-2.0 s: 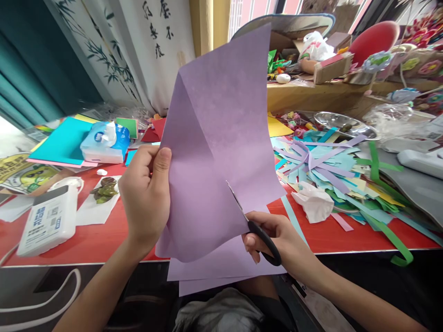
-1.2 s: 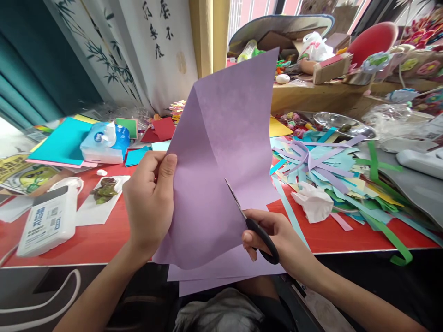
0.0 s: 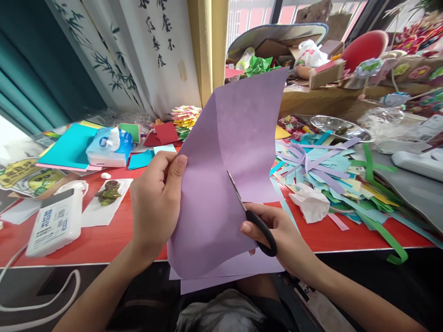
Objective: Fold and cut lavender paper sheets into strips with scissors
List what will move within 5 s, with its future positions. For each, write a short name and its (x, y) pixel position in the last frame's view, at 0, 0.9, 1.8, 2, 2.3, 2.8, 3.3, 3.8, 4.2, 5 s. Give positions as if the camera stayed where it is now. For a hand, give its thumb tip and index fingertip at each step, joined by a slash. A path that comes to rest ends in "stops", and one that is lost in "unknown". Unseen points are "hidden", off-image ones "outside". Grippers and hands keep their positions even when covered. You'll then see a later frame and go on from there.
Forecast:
black-handled scissors: (250, 216) (253, 216) (265, 213) (266, 212) (267, 211) (254, 209) (242, 207) (241, 205) (238, 203) (236, 203)
lavender sheet with diagonal crease: (211, 189) (212, 201) (213, 214) (213, 215) (213, 220) (213, 234) (213, 241) (214, 247) (213, 250) (213, 253)
left hand: (185, 160)/(189, 166) (189, 165)/(192, 174) (196, 160)/(195, 170) (195, 158)/(194, 170) (197, 161)/(197, 176) (197, 173)/(198, 185) (196, 183)/(197, 195) (198, 189)/(198, 200) (198, 192)/(199, 204) (200, 199)/(200, 211)
right hand: (237, 228)/(225, 217) (237, 227)/(239, 231) (242, 219)/(243, 226) (243, 215)/(247, 228) (242, 220)/(245, 227) (233, 216)/(242, 224) (226, 212)/(233, 220) (225, 211)/(232, 220) (223, 208)/(229, 219) (223, 206)/(230, 217)

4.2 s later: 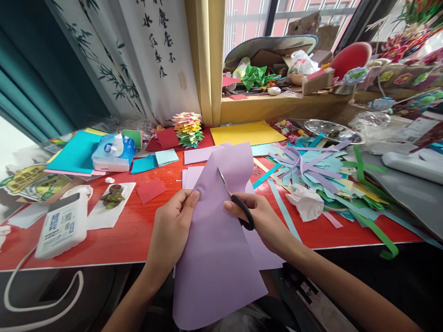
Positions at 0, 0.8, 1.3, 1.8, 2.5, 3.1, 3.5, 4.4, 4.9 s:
black-handled scissors: (235, 198) (233, 199) (234, 197) (232, 195) (229, 194) (251, 170) (271, 174) stops
lavender sheet with diagonal crease: (214, 245) (214, 248) (215, 252) (215, 255) (215, 255) (182, 238) (168, 237) (220, 212) (222, 214)
left hand: (200, 193)/(200, 204) (201, 199)/(201, 211) (203, 202)/(203, 214) (204, 204)/(204, 215) (205, 205)/(205, 217) (171, 197)/(173, 202) (162, 198)/(163, 191) (209, 201)/(199, 179) (213, 233)/(205, 204)
right hand: (222, 206)/(228, 216) (222, 204)/(229, 215) (222, 203)/(229, 213) (221, 201)/(232, 213) (220, 198)/(227, 210) (248, 177)/(248, 169) (267, 177)/(267, 175) (243, 196)/(241, 203) (243, 200)/(253, 208)

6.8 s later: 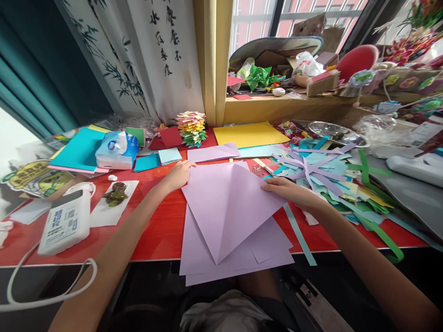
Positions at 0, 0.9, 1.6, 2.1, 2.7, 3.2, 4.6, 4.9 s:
lavender sheet with diagonal crease: (227, 205) (238, 216) (248, 226) (249, 233) (242, 163) (243, 164) (235, 244) (223, 231)
stack of lavender sheets: (232, 258) (203, 233) (220, 258) (243, 245) (235, 154) (236, 156) (224, 234) (227, 229)
light blue paper strip: (296, 227) (296, 227) (296, 227) (296, 227) (284, 125) (274, 125) (256, 191) (256, 191)
left hand: (188, 169)/(197, 168) (198, 163)/(197, 167) (207, 170)/(198, 175) (204, 189)/(199, 189) (192, 174)/(191, 162) (192, 171)/(192, 163) (196, 192)/(200, 186) (201, 179)/(206, 172)
right hand: (261, 186)/(262, 194) (249, 276)/(230, 261) (279, 260)/(264, 292) (290, 249)/(291, 269) (278, 173)/(275, 166) (275, 173)/(272, 164) (282, 281)/(294, 316) (279, 196)/(276, 200)

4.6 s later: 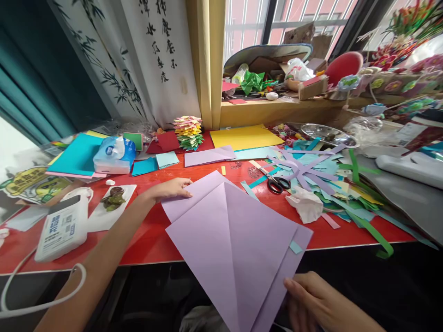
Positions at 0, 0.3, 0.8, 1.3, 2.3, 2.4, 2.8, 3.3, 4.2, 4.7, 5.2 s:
lavender sheet with diagonal crease: (232, 244) (220, 232) (223, 228) (221, 228) (221, 228) (221, 228) (221, 228) (226, 234) (234, 221) (292, 213) (290, 215)
teal paper strip: (262, 180) (262, 180) (262, 180) (262, 180) (367, 111) (349, 154) (320, 158) (323, 171) stops
left hand: (193, 195)/(197, 189) (198, 182)/(203, 175) (203, 178)/(209, 172) (203, 177)/(209, 171) (202, 176)/(207, 169) (204, 175)/(208, 167) (203, 183)/(198, 182) (199, 190)/(197, 192) unknown
right hand: (276, 278)/(289, 312) (273, 196)/(271, 200) (257, 181)/(256, 185) (327, 137)/(323, 137) (372, 103)/(376, 100) (329, 141)/(326, 143) (309, 155)/(309, 151) (253, 280)/(241, 260) (259, 259)/(242, 245) (304, 242)/(295, 234) (301, 252)/(298, 230)

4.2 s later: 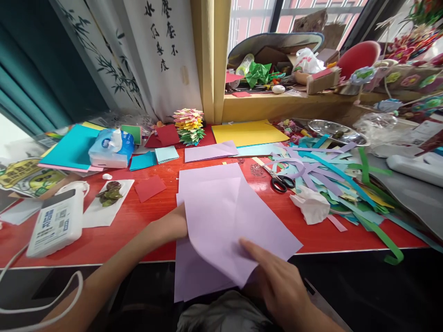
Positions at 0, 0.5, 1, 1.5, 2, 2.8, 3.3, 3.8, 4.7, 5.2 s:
lavender sheet with diagonal crease: (235, 221) (297, 214) (296, 216) (233, 234) (235, 233) (230, 211) (226, 204) (225, 202) (228, 201) (226, 186)
lavender rectangular offcut: hidden (207, 180) (212, 178) (213, 172) (213, 164) stops
right hand: (262, 264)/(244, 248) (312, 248)/(302, 238) (308, 258)/(306, 234) (239, 283)/(219, 266) (227, 283)/(213, 262) (260, 197)/(263, 202) (254, 187)/(254, 186) (252, 187)/(253, 180) (252, 185)/(253, 177) (262, 178)/(256, 181)

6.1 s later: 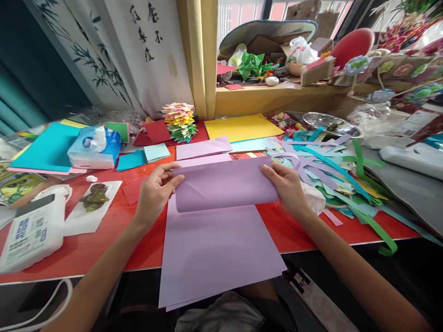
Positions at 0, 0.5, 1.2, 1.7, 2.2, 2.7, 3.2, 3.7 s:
left hand: (183, 176)/(181, 167) (185, 178)/(183, 169) (183, 179)/(183, 172) (183, 178)/(182, 173) (181, 177)/(180, 174) stops
right hand: (264, 167)/(266, 178) (268, 165)/(277, 182) (271, 163)/(279, 181) (271, 163)/(278, 180) stops

